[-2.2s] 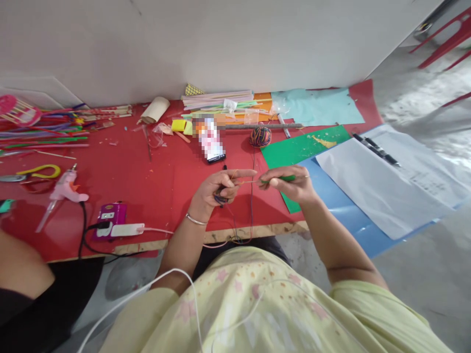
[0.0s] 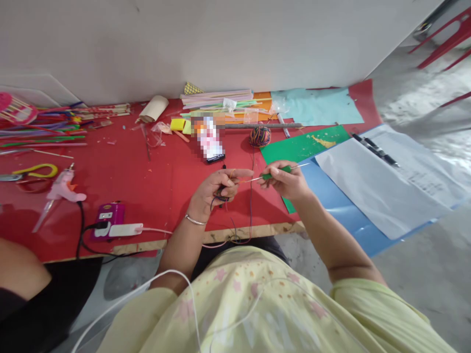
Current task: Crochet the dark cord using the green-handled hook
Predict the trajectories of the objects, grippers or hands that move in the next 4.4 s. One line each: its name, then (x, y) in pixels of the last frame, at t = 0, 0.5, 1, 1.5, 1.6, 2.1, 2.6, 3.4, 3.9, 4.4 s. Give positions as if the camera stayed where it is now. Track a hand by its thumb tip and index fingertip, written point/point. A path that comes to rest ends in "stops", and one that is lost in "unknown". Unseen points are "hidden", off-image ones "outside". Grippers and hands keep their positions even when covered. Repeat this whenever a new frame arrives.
green-handled crochet hook: (272, 175) (260, 174) (259, 172) (255, 172) (261, 173) (272, 181) (284, 175) (263, 174) (258, 171) (265, 176)
dark cord crochet piece: (222, 194) (236, 188) (236, 188) (225, 189) (224, 190) (223, 192) (219, 195) (233, 190) (229, 191) (236, 191)
left hand: (232, 186)/(254, 172) (243, 178)/(246, 152) (243, 176)/(247, 152) (232, 175)/(241, 150) (233, 176)/(245, 151) (234, 181)/(250, 157) (229, 186)/(252, 173) (244, 179)/(252, 161) (237, 178)/(242, 149) (245, 179)/(244, 150)
right hand: (270, 170)/(264, 172) (260, 165)/(255, 167) (263, 164)/(256, 166) (259, 164)/(254, 165) (258, 168)/(254, 165) (258, 181)/(255, 175) (274, 174)/(268, 174) (265, 165)/(259, 169) (260, 161)/(254, 166) (264, 165)/(256, 166)

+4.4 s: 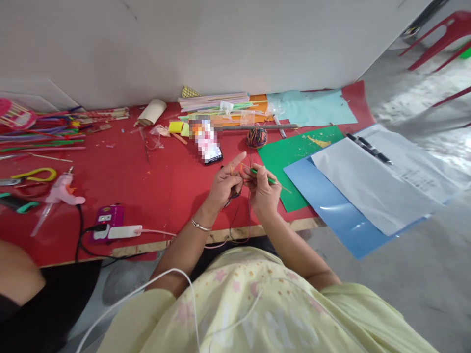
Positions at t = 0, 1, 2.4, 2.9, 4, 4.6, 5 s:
green-handled crochet hook: (262, 176) (273, 175) (260, 175) (260, 174) (274, 173) (269, 175) (268, 176)
dark cord crochet piece: (234, 190) (217, 191) (237, 188) (225, 190) (224, 193) (228, 190) (232, 190)
left hand: (242, 178)/(241, 150) (225, 179)/(244, 158) (243, 179)/(245, 153) (234, 177)/(238, 150) (237, 182)/(251, 163) (240, 177)/(243, 150) (243, 178)/(242, 152)
right hand: (261, 165)/(253, 166) (258, 179)/(256, 172) (261, 163)/(253, 164) (259, 166)/(255, 164) (265, 172)/(261, 169) stops

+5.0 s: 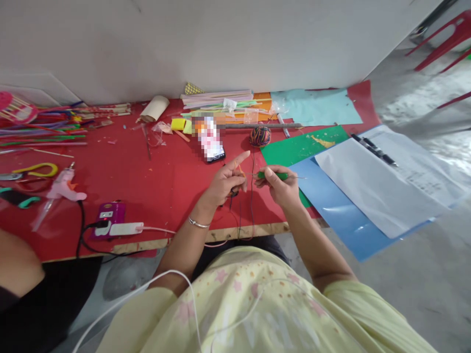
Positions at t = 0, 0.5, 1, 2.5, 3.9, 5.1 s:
green-handled crochet hook: (273, 176) (267, 179) (260, 178) (265, 176) (271, 175) (264, 174)
dark cord crochet piece: (235, 189) (240, 183) (245, 185) (239, 180) (226, 190) (239, 179)
left hand: (247, 178)/(246, 150) (246, 176)/(249, 152) (247, 176)/(244, 147) (246, 176)/(241, 148) (237, 181)/(253, 163) (246, 177)/(246, 152)

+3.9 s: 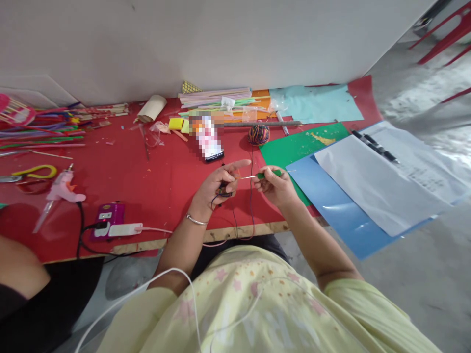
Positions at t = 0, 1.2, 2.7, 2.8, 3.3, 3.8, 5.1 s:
green-handled crochet hook: (268, 175) (261, 173) (262, 178) (254, 179) (261, 174) (260, 176) (257, 176)
dark cord crochet piece: (223, 190) (236, 178) (228, 191) (232, 192) (240, 181) (233, 187) (230, 189)
left hand: (234, 181)/(251, 162) (243, 176)/(243, 151) (238, 181)/(255, 169) (241, 180)/(254, 163) (245, 176)/(247, 154) (240, 174)/(242, 149) (238, 180)/(253, 166)

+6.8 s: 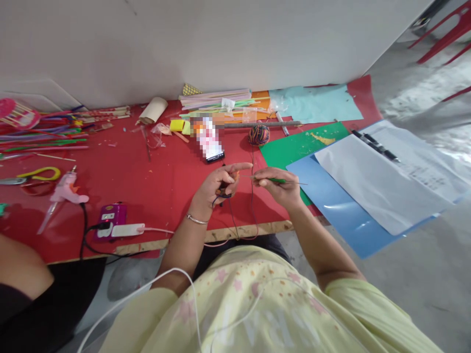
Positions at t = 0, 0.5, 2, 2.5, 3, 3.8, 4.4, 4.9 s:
green-handled crochet hook: (274, 180) (270, 185) (264, 182) (265, 189) (279, 186) (263, 182) (251, 171) (264, 170)
dark cord crochet piece: (223, 191) (224, 190) (230, 192) (230, 194) (226, 195) (238, 192) (236, 183) (224, 187)
left hand: (233, 181)/(254, 166) (235, 181)/(253, 163) (242, 182)/(248, 154) (242, 182)/(248, 154) (240, 187)/(256, 165) (248, 184)/(258, 163) (239, 170)/(229, 144) (232, 174)/(240, 150)
right hand: (258, 182)/(256, 179) (255, 186)/(254, 182) (261, 176)/(258, 175) (257, 185)/(257, 180) (263, 190)/(264, 184) (265, 177)/(258, 177) (257, 162)/(248, 165) (257, 165)/(255, 163)

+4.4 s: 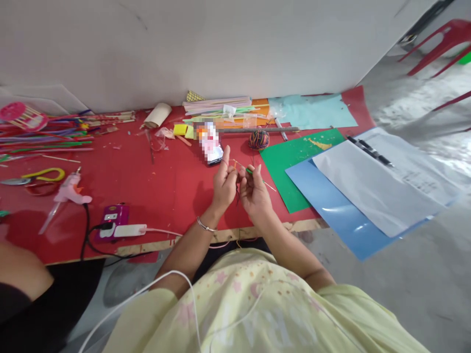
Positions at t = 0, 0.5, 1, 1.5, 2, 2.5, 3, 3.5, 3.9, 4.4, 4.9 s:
green-handled crochet hook: (252, 174) (265, 172) (271, 171) (262, 175) (253, 173) (265, 177) (272, 175) (268, 175) (255, 173) (255, 176) (258, 182)
dark cord crochet piece: (238, 184) (226, 189) (223, 191) (238, 187) (237, 185) (228, 191) (222, 191) (230, 190) (236, 190) stops
left hand: (241, 172)/(231, 147) (234, 175)/(242, 153) (232, 180)/(252, 167) (244, 178)/(245, 153) (241, 173)/(236, 147) (238, 180)/(247, 154) (231, 181)/(249, 161) (241, 178)/(248, 153) (246, 178)/(254, 161) (241, 176)/(248, 157) (243, 175)/(243, 151)
right hand: (258, 165)/(250, 168) (258, 167)/(257, 165) (268, 168)/(263, 169) (260, 168)/(256, 169) (256, 165)/(253, 168) (260, 174)/(259, 171) (263, 175)/(263, 171) (262, 172)/(260, 170) (260, 166)/(253, 169) (258, 169)/(253, 171) (258, 176)/(254, 174)

